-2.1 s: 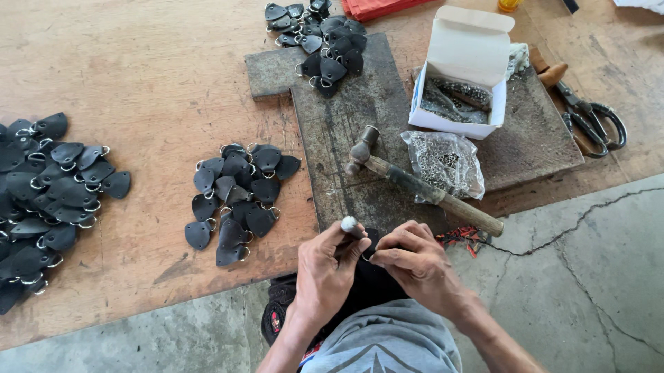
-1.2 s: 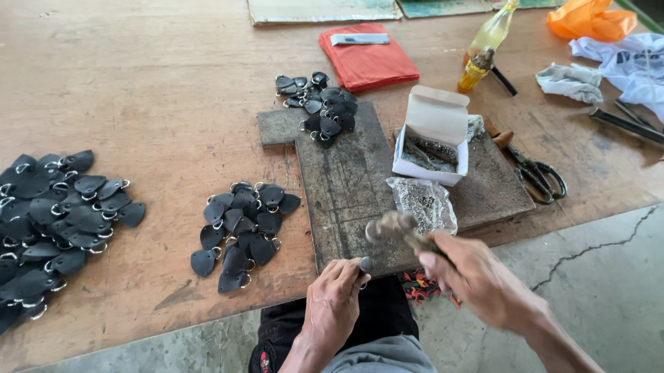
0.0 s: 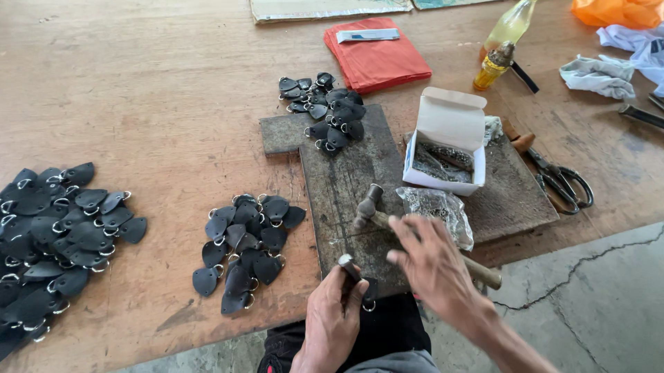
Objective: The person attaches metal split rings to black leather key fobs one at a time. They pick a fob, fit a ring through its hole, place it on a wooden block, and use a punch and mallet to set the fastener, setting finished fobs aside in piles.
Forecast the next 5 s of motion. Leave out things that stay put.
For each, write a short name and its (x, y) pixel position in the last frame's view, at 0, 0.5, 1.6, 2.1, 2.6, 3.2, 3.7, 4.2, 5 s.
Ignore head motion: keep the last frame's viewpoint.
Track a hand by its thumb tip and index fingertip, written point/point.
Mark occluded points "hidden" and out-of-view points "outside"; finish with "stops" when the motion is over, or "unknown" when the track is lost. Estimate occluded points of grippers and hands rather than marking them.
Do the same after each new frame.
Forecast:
steel rod punch: (352, 270) (340, 243) (335, 235) stops
black leather key fob with ring: (369, 292) (372, 287) (371, 253) (342, 165) (325, 145) stops
black leather key fob with ring: (294, 217) (294, 217) (294, 217) (294, 217) (296, 215) (306, 169) (345, 177) (368, 214) (380, 237)
left hand: (363, 283)/(354, 272) (341, 256)/(332, 246) (366, 270)/(361, 259) (365, 280)/(359, 276) (284, 230)/(283, 216) (308, 180)/(303, 179) (342, 189)/(347, 169) (364, 227)/(360, 214) (369, 257)/(382, 235)
right hand: (389, 255)/(390, 221) (372, 292)/(376, 282) (384, 268)/(377, 251) (386, 199)/(383, 170) (449, 222)/(444, 212) (444, 238)/(438, 226) (437, 240)/(438, 236) (435, 233)/(435, 230) (446, 235)/(434, 225)

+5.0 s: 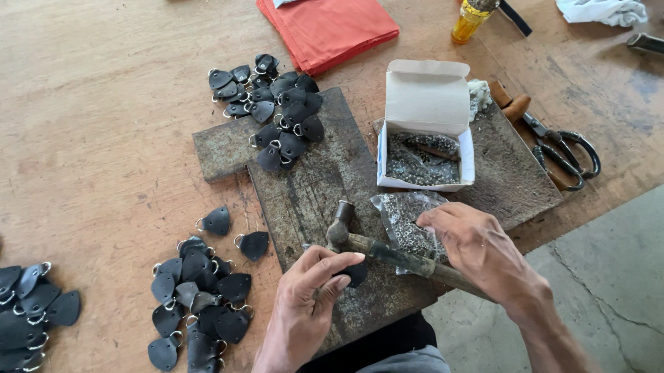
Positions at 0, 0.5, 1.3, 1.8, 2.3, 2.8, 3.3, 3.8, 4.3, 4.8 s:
steel rod punch: (302, 269) (302, 269) (302, 269) (302, 269) (302, 269) (302, 269) (302, 269) (302, 269) (305, 267) (298, 286)
black leather key fob with ring: (353, 274) (371, 284) (372, 287) (385, 263) (378, 253) (379, 250) (372, 258) (372, 304) (346, 301) (337, 312)
left hand: (349, 281)/(359, 254) (352, 290)/(364, 273) (355, 287)/(358, 283) (374, 279)/(381, 258) (367, 269)/(367, 242) (370, 266)/(355, 237) (370, 275)/(350, 255) (367, 305)/(353, 298) (319, 282)/(299, 269) (321, 296)/(308, 281)
right hand: (435, 229)/(420, 219) (409, 254)/(396, 256) (381, 303)/(369, 273) (437, 170)/(434, 167) (426, 163)/(427, 164) (383, 260)/(378, 256) (376, 270)/(374, 254) (385, 308)/(383, 292) (371, 293)/(342, 279) (360, 330)/(350, 311)

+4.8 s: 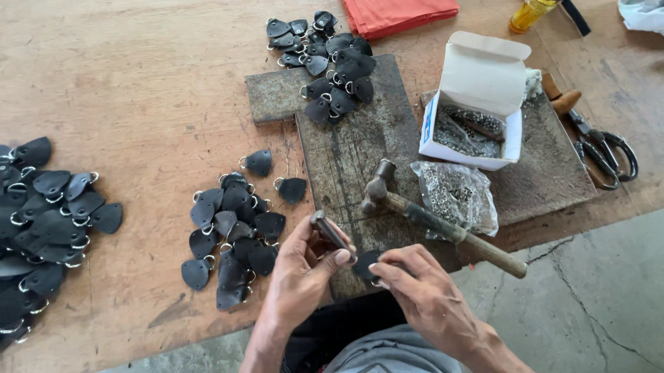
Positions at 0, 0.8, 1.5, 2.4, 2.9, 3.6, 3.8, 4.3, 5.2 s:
ball-peen hammer with wooden handle: (438, 226) (438, 226) (438, 226) (459, 280) outside (440, 222) (438, 232) stops
steel rod punch: (333, 235) (356, 258) (367, 267) (379, 264) (380, 266) (357, 256) (356, 259) (355, 217) (357, 227)
black leather key fob with ring: (366, 265) (373, 274) (375, 278) (377, 276) (377, 276) (377, 276) (377, 276) (389, 276) (392, 251)
left hand: (349, 251)/(338, 235) (364, 262)/(354, 257) (370, 272)/(366, 262) (376, 267)/(377, 254) (375, 268)/(378, 254) (363, 263)/(359, 255) (364, 267)/(359, 259) (345, 245)/(344, 217) (315, 214)/(304, 185)
right hand: (382, 289)/(374, 270) (378, 292)/(375, 285) (384, 292)/(381, 284) (449, 286)/(456, 278) outside (398, 206)/(399, 172) (381, 271)/(381, 226) (387, 283)/(388, 273) (396, 249)/(386, 238)

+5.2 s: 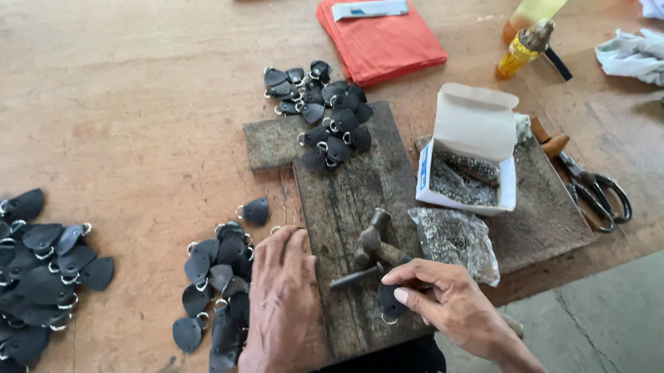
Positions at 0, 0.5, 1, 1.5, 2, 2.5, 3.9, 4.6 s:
black leather key fob with ring: (392, 299) (317, 133) stops
black leather key fob with ring: (288, 238) (288, 248) (399, 280) (415, 292) (430, 318) (433, 311) (419, 243) (418, 235)
left hand: (313, 260)/(301, 230) (288, 256)/(286, 240) (386, 296)/(397, 277) (393, 300)/(399, 288) (392, 319)/(413, 312) (399, 313)/(413, 300) (411, 256)/(409, 253) (414, 251)/(413, 249)
right hand: (396, 296)/(385, 283) (437, 238)/(429, 219) (455, 256)/(453, 246) (462, 252)/(461, 246) (430, 310)/(416, 297) (432, 310)/(429, 280) (461, 190)/(454, 188) (430, 250)/(422, 238)

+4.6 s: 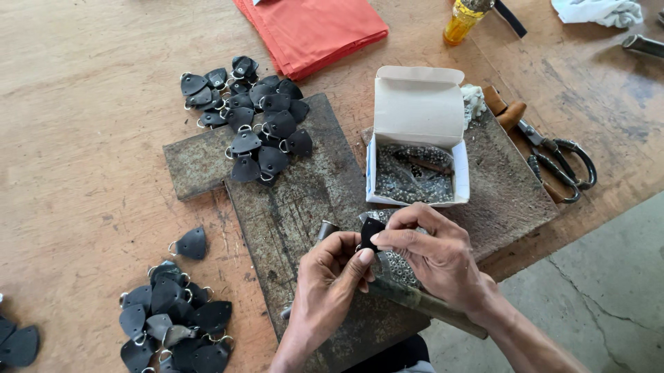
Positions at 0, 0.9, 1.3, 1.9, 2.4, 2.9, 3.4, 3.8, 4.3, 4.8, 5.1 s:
ball-peen hammer with wooden handle: (399, 294) (399, 294) (399, 294) (399, 294) (399, 294) (399, 294) (399, 294) (399, 294) (391, 275) (403, 319) (622, 365)
steel rod punch: (294, 308) (294, 308) (298, 298) (304, 287) (256, 307) (312, 320) (312, 331) (317, 336) (334, 346) (336, 339) (338, 339)
black leather key fob with ring: (371, 234) (382, 244) (352, 272) (345, 310) (322, 298) (336, 324) (335, 337) (336, 340) (335, 352) stops
left hand: (371, 250)/(373, 247) (383, 263)/(375, 254) (351, 280)/(344, 280) (292, 296)/(287, 293) (284, 316)/(276, 298) (326, 320)/(318, 314) (327, 330)/(319, 325) (330, 335)/(323, 325) (337, 342)/(339, 327) (341, 334)/(340, 324) (342, 333)/(342, 320)
right hand: (388, 246)/(377, 237) (382, 252)/(390, 235) (453, 215)/(454, 195) (358, 298)/(338, 293) (349, 347)/(339, 325) (353, 345)/(345, 335) (352, 352)/(342, 348) (353, 356)/(345, 349) (345, 268)/(358, 225) (411, 319)/(421, 307) (576, 283)/(580, 267)

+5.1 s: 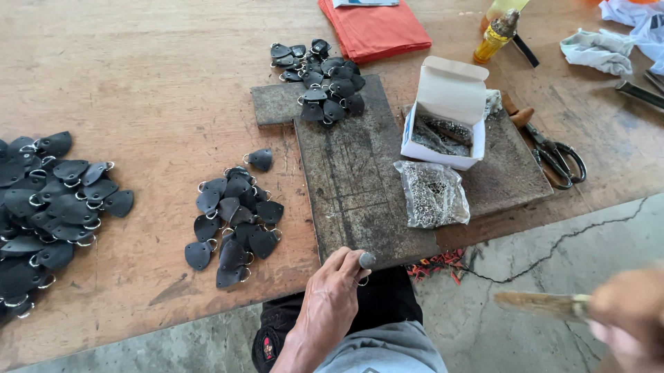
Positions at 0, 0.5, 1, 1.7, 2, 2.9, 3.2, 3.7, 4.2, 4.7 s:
ball-peen hammer with wooden handle: (597, 308) (415, 223) (416, 210) stops
steel rod punch: (365, 263) (337, 247) (337, 253) (340, 227) (343, 222) (336, 212) stops
black leather key fob with ring: (363, 270) (363, 270) (363, 270) (368, 248) (372, 240) (334, 114) stops
black leather key fob with ring: (260, 160) (260, 160) (260, 160) (260, 160) (260, 160) (263, 182) (307, 185) (401, 215) (410, 217) (415, 221)
left hand: (364, 270)/(366, 258) (346, 253)/(346, 253) (345, 257)/(345, 257) (327, 251)/(333, 223) (325, 252)/(340, 216) (268, 202)/(266, 186) (305, 208)/(309, 192) (391, 243)/(396, 224) (387, 241)/(389, 227) (385, 242)/(393, 233)
right hand: (565, 248)/(569, 240) (407, 233)/(404, 207) (368, 262)/(369, 230) (383, 249)/(375, 237) (387, 243)/(379, 231) (366, 238)/(356, 224) (446, 218)/(439, 207) (434, 220)/(432, 212) (433, 211)/(431, 206) (428, 219)/(421, 211)

